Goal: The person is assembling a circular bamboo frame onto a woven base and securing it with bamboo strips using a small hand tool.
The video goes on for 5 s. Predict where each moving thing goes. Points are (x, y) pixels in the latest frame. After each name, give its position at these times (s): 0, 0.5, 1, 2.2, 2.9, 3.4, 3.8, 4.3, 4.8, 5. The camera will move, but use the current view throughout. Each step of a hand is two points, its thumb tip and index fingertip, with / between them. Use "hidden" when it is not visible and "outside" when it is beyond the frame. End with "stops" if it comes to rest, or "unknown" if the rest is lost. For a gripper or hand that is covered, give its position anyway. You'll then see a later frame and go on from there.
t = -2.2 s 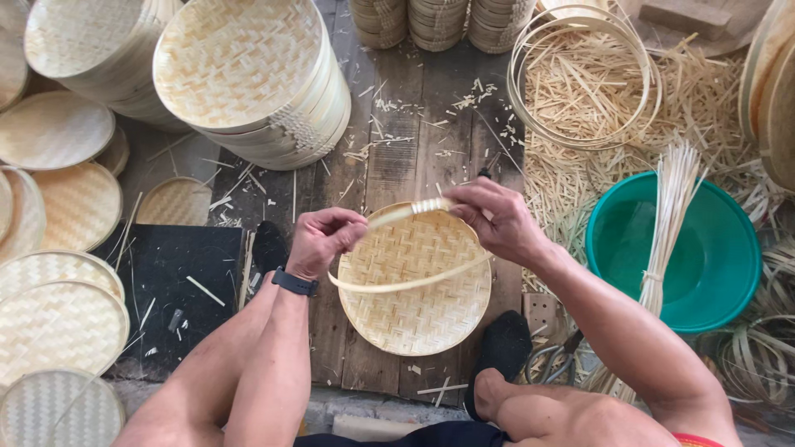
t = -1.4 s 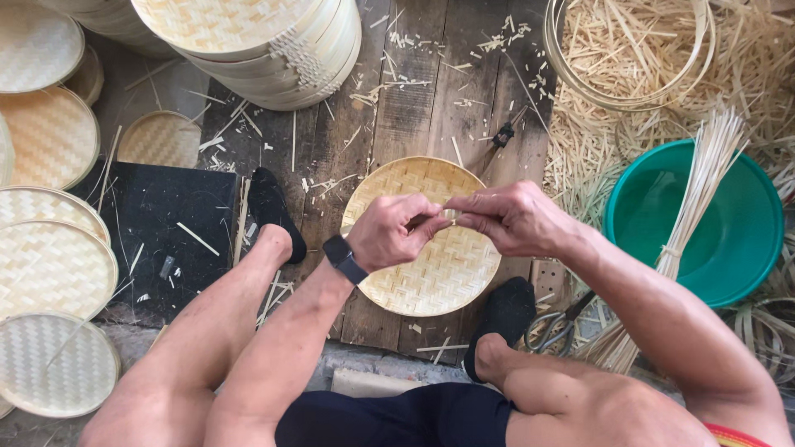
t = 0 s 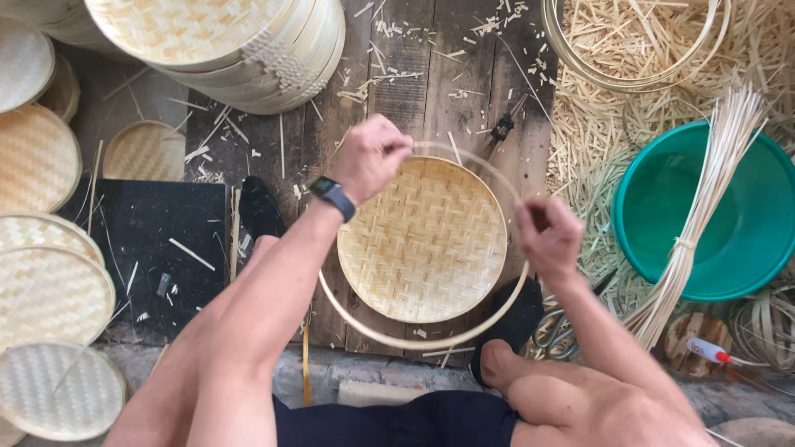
round woven bamboo tray base: (422, 240) (422, 240) (422, 240) (433, 241) (421, 215) (424, 209) (425, 205) (430, 200) (430, 192) (429, 193)
bamboo rim hoop: (422, 245) (425, 254) (430, 249) (433, 245) (420, 214) (422, 209) (423, 204) (429, 200) (429, 192) (429, 192)
pliers-style clamp with black band: (502, 128) (502, 128) (502, 128) (466, 155) (364, 154) stops
left hand: (409, 148)/(408, 148) (425, 175)/(428, 166) (427, 169)/(428, 168) (427, 157)/(426, 162) (379, 297)/(366, 278) (387, 288)/(367, 278) (391, 297)/(372, 280) (396, 288)/(382, 281) (401, 277)/(390, 276) (402, 276)/(391, 276)
right hand: (517, 202)/(523, 205) (498, 227)/(507, 233) (487, 156)/(519, 153) (470, 172)/(491, 140) (454, 295)/(465, 283) (456, 291)/(462, 285) (447, 302)/(438, 279) (498, 269)/(489, 262) (457, 280)/(460, 274) (455, 280)/(460, 267)

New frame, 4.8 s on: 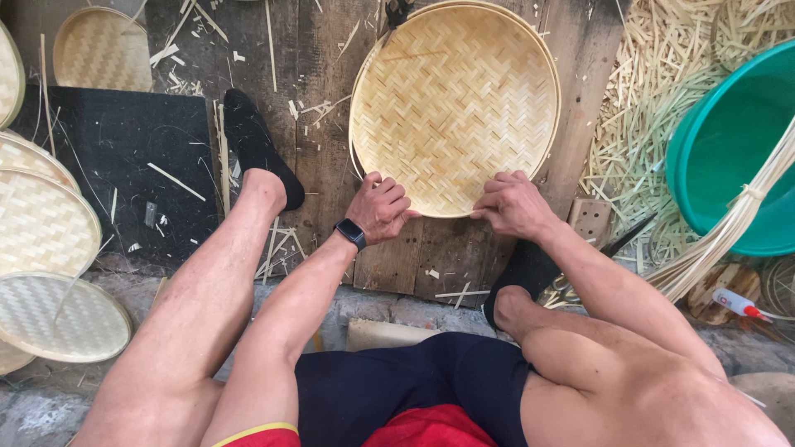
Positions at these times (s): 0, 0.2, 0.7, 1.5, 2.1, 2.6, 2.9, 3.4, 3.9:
round woven bamboo tray base: (455, 109) (454, 110) (455, 110) (460, 131) (464, 140) (463, 132) (458, 132) (455, 133) (463, 126)
bamboo rim hoop: (455, 109) (454, 110) (455, 110) (458, 130) (463, 135) (463, 130) (458, 129) (456, 131) (463, 125)
left hand: (415, 212)/(403, 209) (416, 210)/(404, 208) (419, 219)/(409, 202) (424, 231)/(403, 208) (425, 228)/(404, 214) stops
right hand: (477, 217)/(481, 210) (475, 216)/(482, 200) (496, 218)/(492, 215) (450, 102)/(450, 60) (401, 64)/(419, 42) (468, 30)/(506, 33) (532, 52)/(553, 65) (554, 101)/(571, 99) (439, 233)/(446, 224)

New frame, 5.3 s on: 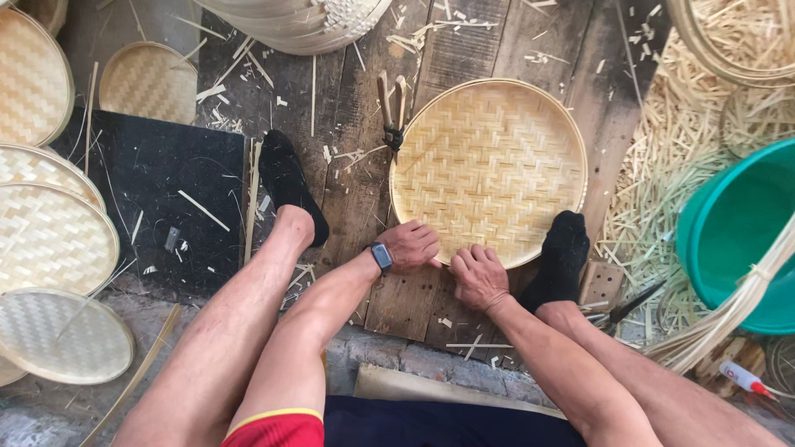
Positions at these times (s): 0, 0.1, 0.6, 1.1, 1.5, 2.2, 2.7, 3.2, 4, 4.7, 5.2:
round woven bamboo tray base: (488, 174) (489, 176) (489, 168) (489, 168) (489, 168) (485, 158) (481, 159) (483, 156) (466, 152) stops
bamboo rim hoop: (488, 174) (489, 176) (489, 168) (489, 168) (489, 168) (485, 158) (481, 159) (483, 156) (466, 152) stops
left hand: (438, 263)/(425, 251) (437, 261)/(428, 250) (439, 256)/(423, 247) (440, 257)/(422, 249) (437, 258)/(424, 242) (436, 248)/(433, 246) (435, 251)/(424, 246) (407, 216)/(392, 211) (401, 217)/(398, 216) (399, 220)/(389, 223) (417, 231)/(414, 231)
right hand: (454, 273)/(458, 268) (454, 274)/(458, 269) (463, 269)/(460, 263) (461, 271)/(464, 263) (470, 269)/(480, 261) (459, 258)/(462, 257) (455, 261)/(473, 251) (449, 264)/(471, 252) (459, 249)/(475, 239) (462, 249)/(472, 244) (453, 252)/(468, 247)

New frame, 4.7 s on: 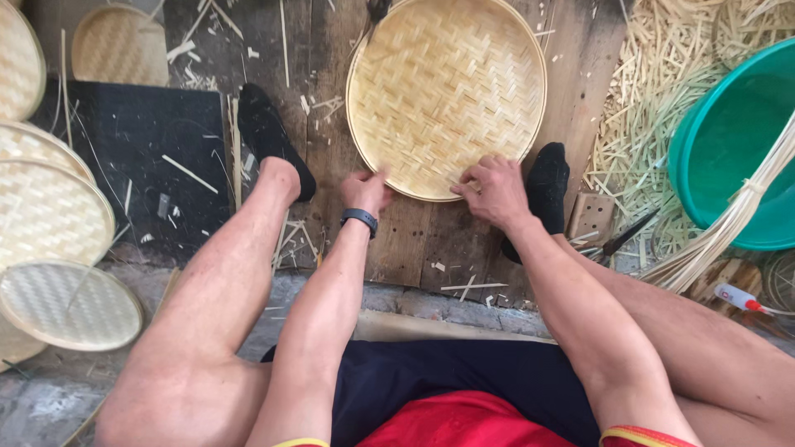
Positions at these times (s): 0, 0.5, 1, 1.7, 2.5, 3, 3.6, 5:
round woven bamboo tray base: (446, 97) (449, 93) (430, 90) (444, 100) (420, 95) (440, 87) (444, 76) (454, 90)
bamboo rim hoop: (446, 97) (449, 93) (430, 90) (444, 100) (420, 95) (440, 87) (444, 76) (454, 90)
pliers-style clamp with black band: (378, 10) (378, 10) (378, 10) (378, 10) (378, 10) (577, 91) (692, 41) (692, 41)
left hand: (387, 171)/(379, 176) (407, 183)/(405, 184) (394, 173)/(379, 171) (455, 205)/(443, 203) (450, 199)/(458, 186) (440, 193)/(447, 191) (465, 191)/(456, 189) (483, 190)/(464, 192)
right hand: (451, 192)/(462, 187) (442, 197)/(458, 190) (621, 134)/(644, 112) (473, 153)/(492, 155) (603, 75)/(585, 64) (624, 97)/(600, 130) (474, 140)/(495, 143) (485, 141)/(503, 145)

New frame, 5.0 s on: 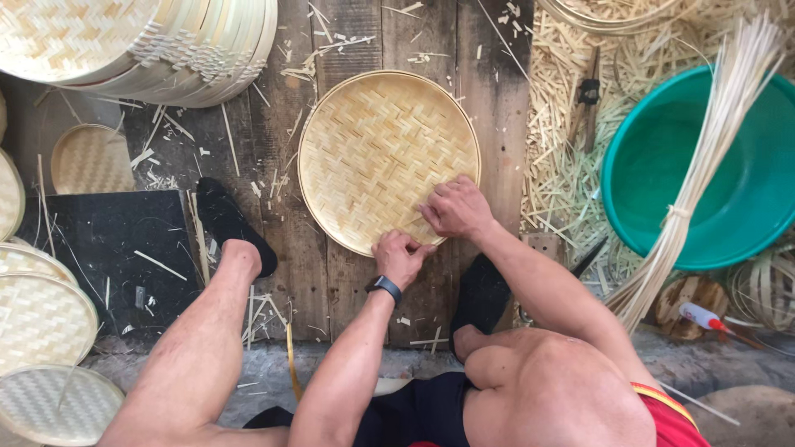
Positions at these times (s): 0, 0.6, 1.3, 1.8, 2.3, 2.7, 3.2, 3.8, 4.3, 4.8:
round woven bamboo tray base: (389, 164) (380, 181) (392, 189) (396, 194) (394, 261) (402, 280) (414, 296) outside outside outside
bamboo rim hoop: (389, 164) (380, 181) (392, 189) (396, 194) (394, 261) (402, 280) (414, 296) outside outside outside
left hand: (435, 248)/(418, 251) (405, 226)/(410, 222) (339, 208)/(317, 223) (340, 202)/(331, 214) (319, 205)/(317, 202) (311, 221)/(311, 214) (312, 221)/(313, 208) (417, 290)/(421, 258) (463, 303)/(474, 287) (387, 271)/(374, 230)
right hand: (422, 207)/(441, 208) (490, 167)/(498, 172) (485, 172)/(505, 179) (485, 173)/(501, 186) (488, 176)/(502, 153) (572, 152)/(566, 156) (544, 224)/(518, 213) (533, 290)/(537, 255) (511, 303)/(510, 291) outside

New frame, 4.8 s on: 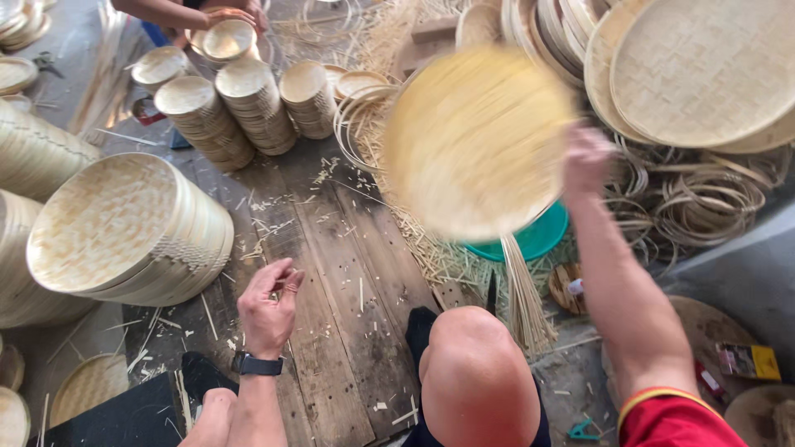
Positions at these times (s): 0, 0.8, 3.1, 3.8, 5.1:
round woven bamboo tray base: (478, 143) (675, 3) (675, 3) hidden hidden
bamboo rim hoop: (478, 143) (675, 3) (675, 3) hidden hidden
round woven bamboo tray base: (102, 222) (102, 222) (102, 222) (89, 193) (311, 240)
left hand: (300, 273)/(289, 258) (288, 240)/(283, 228) unknown
right hand: (573, 124)/(567, 137) (481, 277)/(481, 284) (448, 147)/(436, 153) (380, 310)/(380, 307) (389, 179)/(389, 174)

